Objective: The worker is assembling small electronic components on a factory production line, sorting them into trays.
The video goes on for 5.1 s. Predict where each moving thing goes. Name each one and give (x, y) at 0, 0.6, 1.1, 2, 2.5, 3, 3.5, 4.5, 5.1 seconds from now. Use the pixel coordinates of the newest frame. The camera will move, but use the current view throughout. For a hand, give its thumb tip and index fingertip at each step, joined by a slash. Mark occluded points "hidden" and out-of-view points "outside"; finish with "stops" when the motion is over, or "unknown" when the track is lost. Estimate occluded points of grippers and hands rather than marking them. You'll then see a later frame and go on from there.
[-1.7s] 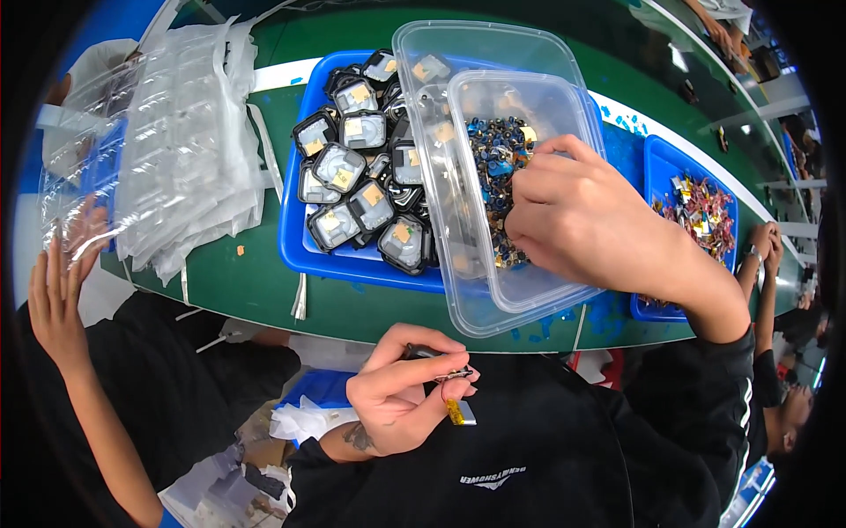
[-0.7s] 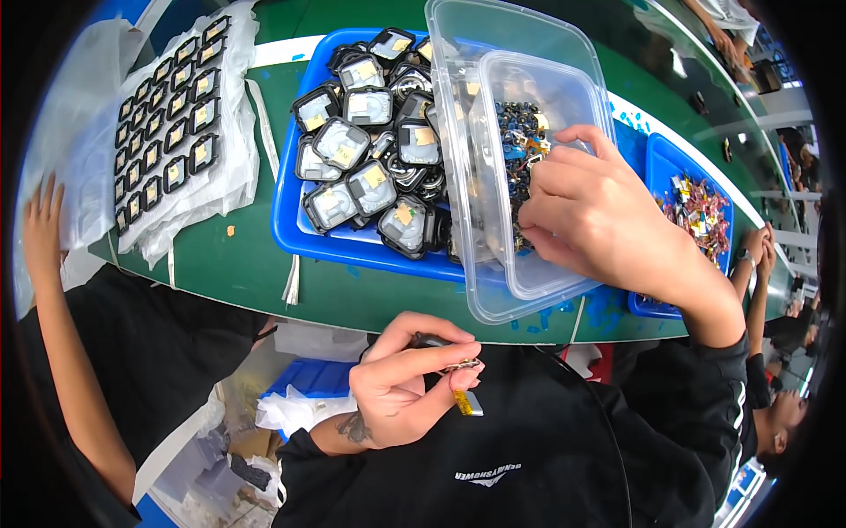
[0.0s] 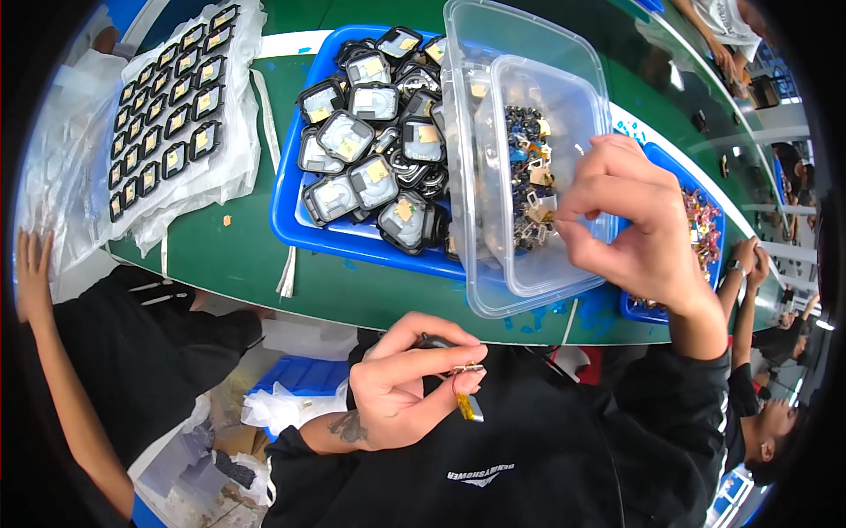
black watch case: (434, 343) (511, 363) (564, 357) (560, 328) (537, 328) (538, 335) (538, 328) (539, 346) (535, 344)
red circuit board with battery: (467, 372) (542, 396) (586, 362) (580, 334) (575, 347) (575, 356) (573, 346) (583, 358) (585, 359)
tiny dark component: (555, 220) (598, 215) (622, 287) (600, 292) (593, 326) (595, 336) (588, 340) hidden hidden
left hand: (474, 376)/(479, 349) (545, 404)/(567, 368) (582, 372)/(606, 294) (575, 350)/(596, 291) (564, 358)/(586, 316) (565, 356)/(586, 323) (565, 347)/(586, 310) (552, 351)/(582, 329) (551, 359)/(584, 336)
right hand: (574, 225)/(571, 221) (621, 222)/(618, 222) (599, 300)/(641, 278) (622, 334)/(622, 293) (595, 334)/(608, 312) (594, 339)/(610, 319) (592, 347)/(599, 337) (584, 344)/(599, 331) (587, 355)/(596, 340)

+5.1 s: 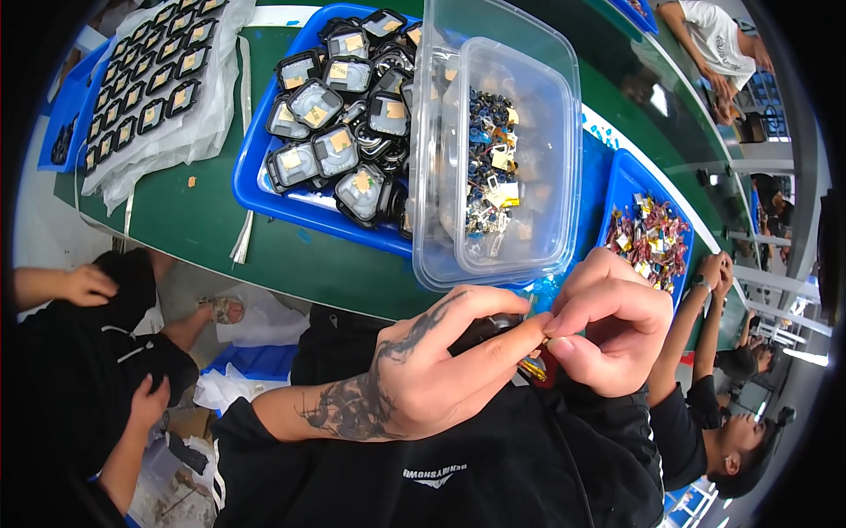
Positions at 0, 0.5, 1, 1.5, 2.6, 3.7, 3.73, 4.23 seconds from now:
black watch case: (486, 330) (492, 334) (503, 339) (485, 320) (491, 316) (480, 302) (480, 304) (480, 317)
red circuit board with battery: (539, 348) (542, 350) (542, 348) (534, 344) (524, 328) (502, 309) (502, 311) (503, 328)
left hand: (503, 348)/(539, 324) (508, 346)/(543, 320) (509, 341)/(541, 316) (507, 338)/(537, 315) (495, 353)/(513, 250) (497, 348)/(506, 279) (499, 350)/(507, 283) (505, 366)/(511, 315)
right hand: (542, 344)/(551, 328) (538, 340)/(557, 323) (536, 338)/(557, 319) (541, 332)/(550, 309) (543, 325)/(556, 314) (516, 315)/(535, 320) (517, 316)/(536, 322) (517, 341)/(548, 335)

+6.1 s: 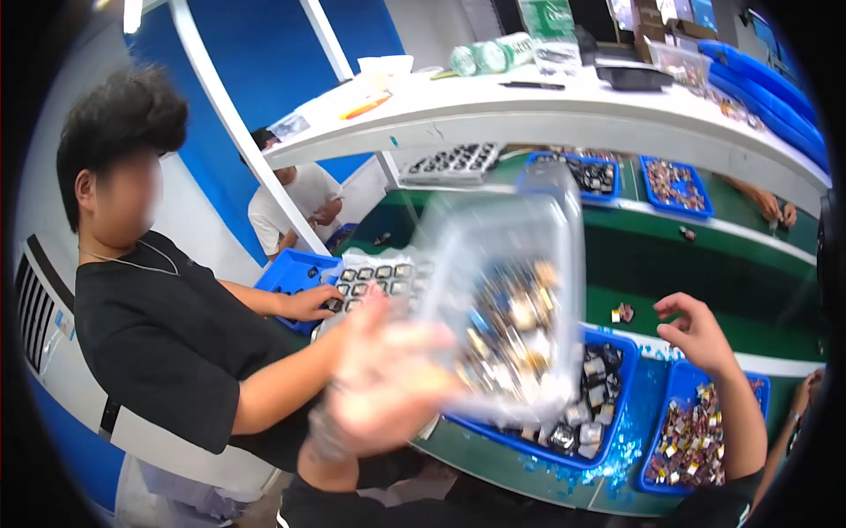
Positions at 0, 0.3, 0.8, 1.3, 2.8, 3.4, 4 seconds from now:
clear plastic parts container with lid: (505, 301) (289, 96) hidden hidden hidden hidden hidden
black watch case: hidden hidden hidden (552, 453) (589, 419) (576, 406) (592, 410)
red circuit board with battery: hidden hidden hidden hidden (611, 424) (608, 426) (590, 424)
left hand: (449, 383)/(461, 381) (297, 106)/(294, 82) (407, 133)/(380, 100) (566, 455)/(567, 440) (604, 431)/(603, 433) (577, 405)/(586, 381) (581, 425)/(587, 397)
right hand: (659, 329)/(658, 310) (666, 373)/(665, 361) (596, 404)/(593, 393) (690, 405)/(702, 392) (642, 419)/(641, 404) (614, 432)/(616, 419) (596, 420)/(596, 413)

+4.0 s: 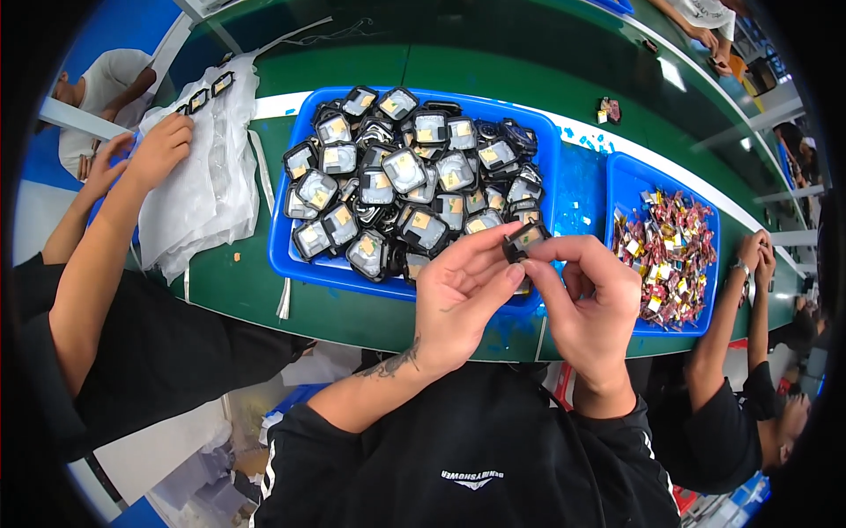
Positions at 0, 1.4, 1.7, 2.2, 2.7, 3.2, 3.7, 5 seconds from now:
black watch case: (525, 243) (523, 232) (516, 262) (525, 258) (512, 255) (512, 47) (611, 90) (611, 90)
red circuit board with battery: (529, 268) (532, 269) (536, 284) (532, 269) (512, 260) (506, 44) (608, 88) (608, 88)
black watch case: hidden hidden hidden hidden hidden hidden (404, 208) (490, 254)
left hand: (513, 271)/(513, 221) (494, 274)/(503, 232) (501, 279)/(523, 266) (510, 289)/(520, 264) (503, 281)/(497, 218) (400, 194)/(389, 155) (405, 208)/(388, 188) (493, 272)/(506, 253)
right hand: (537, 262)/(537, 252) (544, 285)/(548, 267) (546, 288)/(546, 274) (534, 282)/(542, 255) (523, 270)/(544, 226) (511, 79)/(519, 58) (583, 89)/(585, 79) (627, 273)/(635, 269)

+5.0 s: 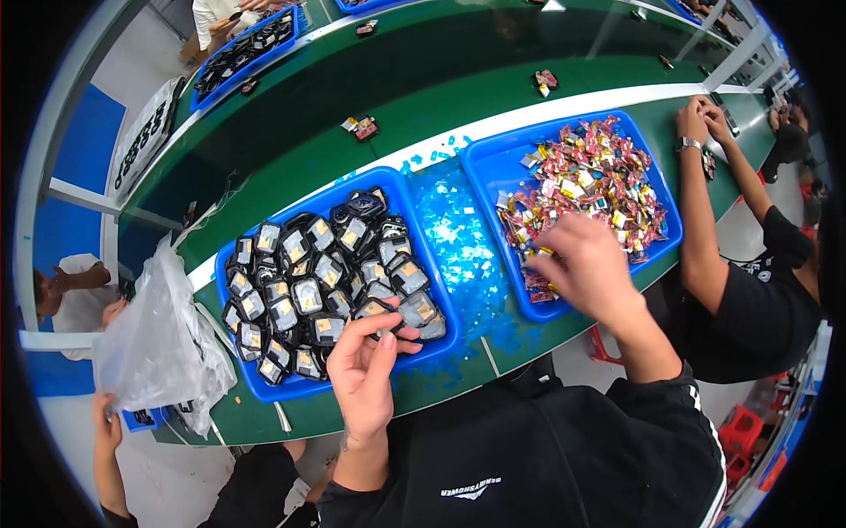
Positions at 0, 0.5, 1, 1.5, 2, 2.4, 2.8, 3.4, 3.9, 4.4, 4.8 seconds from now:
black watch case: (381, 325) (396, 308) (425, 305) (366, 319) (341, 322) (337, 330) (340, 336) (359, 345) (316, 339) (361, 365) (358, 358)
red circuit board with battery: hidden hidden (470, 331) (399, 322) (394, 333) (341, 352) (345, 358) (371, 369) (351, 358) (390, 385) (371, 357)
left hand: (391, 337)/(394, 316) (437, 329)/(441, 299) (497, 328)/(490, 309) (443, 315)/(446, 308) (397, 314)/(385, 268) (406, 324)/(384, 269) (411, 334)/(389, 276) (411, 343)/(396, 293) (393, 342)/(394, 313) (439, 347)/(435, 328) (409, 349)/(409, 338)
right hand: (544, 249)/(549, 241) (599, 207)/(590, 199) (506, 311)/(516, 300) (492, 279)/(485, 268) (462, 313)/(460, 300) (412, 310)/(403, 302) (415, 315)/(414, 313) (425, 328)/(438, 317) (429, 341)/(421, 312) (464, 335)/(466, 324) (429, 337)/(439, 332)

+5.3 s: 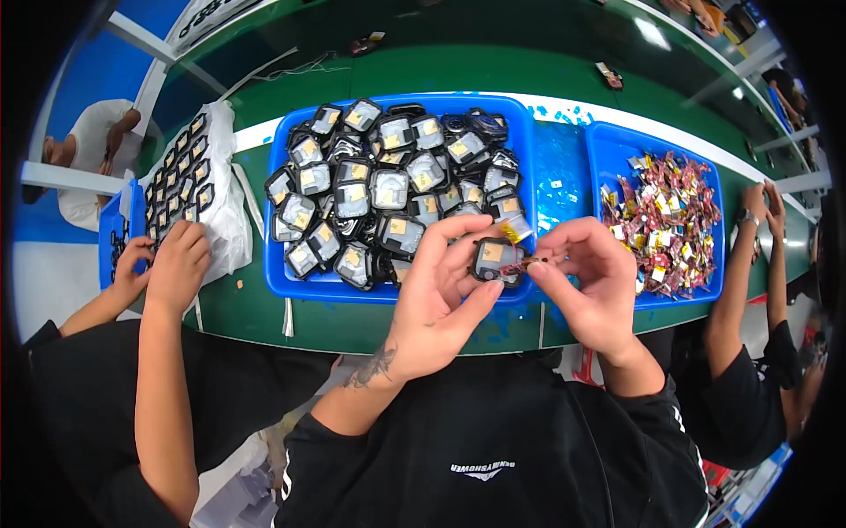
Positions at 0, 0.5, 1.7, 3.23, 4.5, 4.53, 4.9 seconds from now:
black watch case: (497, 259) (474, 266) (424, 66) (348, 51) stops
red circuit board with battery: (518, 265) (495, 272) (414, 66) (339, 54) stops
black watch case: hidden hidden hidden (341, 226) (504, 238) stops
red circuit board with battery: hidden hidden hidden hidden (549, 265) (548, 264) (540, 248)
right hand: (532, 271)/(541, 248) (526, 268)/(542, 226) (444, 63)/(448, 46) (661, 169)/(663, 166) (556, 253)/(560, 241) (555, 252)/(560, 240) (545, 259)/(555, 259)

